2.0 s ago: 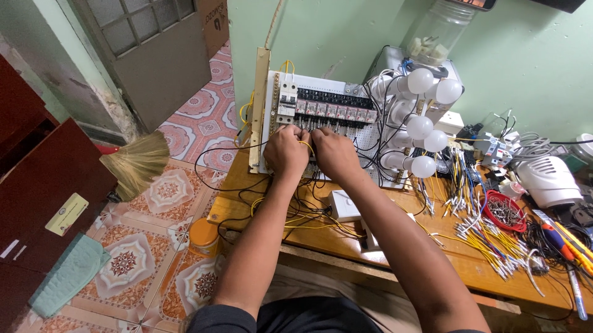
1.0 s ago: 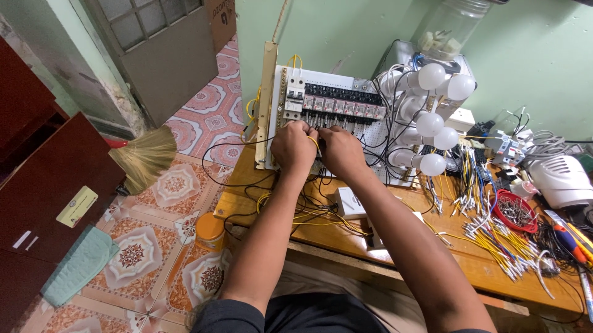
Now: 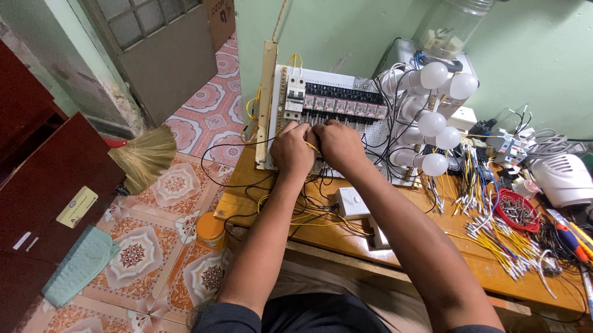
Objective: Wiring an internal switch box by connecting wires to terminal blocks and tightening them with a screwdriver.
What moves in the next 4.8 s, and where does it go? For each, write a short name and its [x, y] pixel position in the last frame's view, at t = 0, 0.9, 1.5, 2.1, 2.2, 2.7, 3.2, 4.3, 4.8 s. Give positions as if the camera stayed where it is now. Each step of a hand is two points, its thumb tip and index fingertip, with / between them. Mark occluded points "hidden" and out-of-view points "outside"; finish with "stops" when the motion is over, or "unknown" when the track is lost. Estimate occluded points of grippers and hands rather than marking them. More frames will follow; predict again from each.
right hand: [319, 139]/[317, 136] [316, 138]/[317, 134] [317, 138]/[320, 133] [317, 135]/[320, 132] [317, 135]/[320, 132] [320, 136]/[321, 131] [343, 129]/[338, 121] [317, 133]/[314, 133] [324, 124]/[323, 114]

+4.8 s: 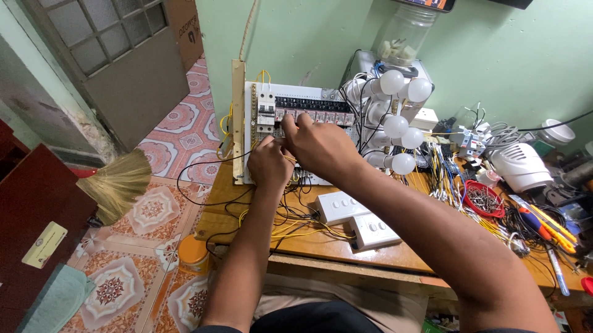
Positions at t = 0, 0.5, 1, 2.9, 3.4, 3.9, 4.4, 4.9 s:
orange and blue screwdriver: hidden hidden hidden hidden hidden hidden [319, 168] [309, 149]
short yellow wire with white ferrules: [289, 159] [290, 160] hidden [292, 160] [293, 161] [292, 162] [277, 156] [269, 140]
left hand: [281, 149]/[286, 150] [283, 148]/[285, 149] [285, 148]/[286, 150] [292, 144]/[290, 144] [292, 144]/[290, 142] [291, 141]/[289, 148] [282, 153]/[283, 130] [255, 143]/[259, 135]

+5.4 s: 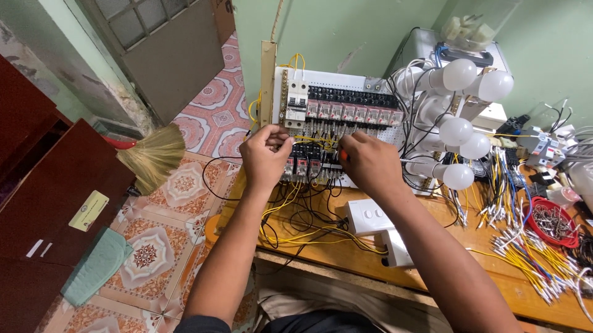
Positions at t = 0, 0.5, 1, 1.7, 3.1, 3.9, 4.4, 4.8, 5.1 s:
orange and blue screwdriver: [344, 154] [335, 149] [332, 135] [322, 140] [320, 145] [321, 138] [341, 152] [336, 153] [323, 147]
left hand: [289, 140]/[285, 133] [301, 149]/[301, 140] [309, 147]/[309, 132] [296, 136]/[298, 135] [306, 142]/[305, 133] [305, 141]/[302, 140] [306, 143]/[302, 142] [305, 146]/[303, 144] [302, 147]/[299, 144]
right hand: [339, 154]/[346, 148] [330, 150]/[332, 142] [314, 136]/[316, 135] [307, 144]/[309, 139] [312, 141]/[314, 130] [313, 128]/[310, 121] [340, 160]/[331, 144] [325, 159]/[326, 142] [315, 152]/[317, 138]

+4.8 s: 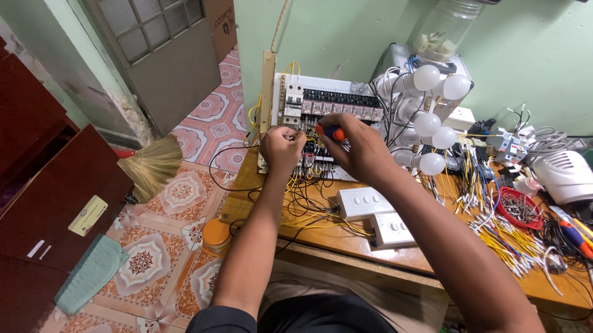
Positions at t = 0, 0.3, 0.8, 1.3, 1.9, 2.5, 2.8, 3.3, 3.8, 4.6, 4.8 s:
orange and blue screwdriver: [332, 133] [321, 129] hidden hidden [302, 118] [314, 116] [322, 116] [328, 123] [324, 127] [313, 121] [310, 121]
right hand: [323, 139]/[324, 124] [314, 134]/[316, 121] [291, 135]/[294, 130] [296, 133]/[289, 126] [305, 130]/[292, 121] [310, 126]/[301, 124] [332, 125]/[334, 126] [335, 133]/[337, 135] [330, 136]/[332, 136] [321, 130]/[320, 132] [317, 131]/[318, 132]

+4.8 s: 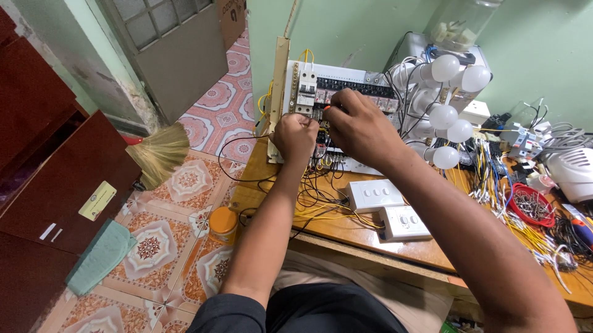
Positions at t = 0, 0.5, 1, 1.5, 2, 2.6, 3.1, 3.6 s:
orange and blue screwdriver: [326, 109] [324, 109] [319, 108] hidden hidden [342, 123] [471, 207] [471, 228]
right hand: [332, 120]/[333, 121] [330, 120]/[331, 121] [325, 119]/[318, 116] [322, 118]/[318, 110] [319, 121]/[320, 113] [329, 124]/[337, 115] [492, 213]/[488, 217] [489, 227]/[481, 229]

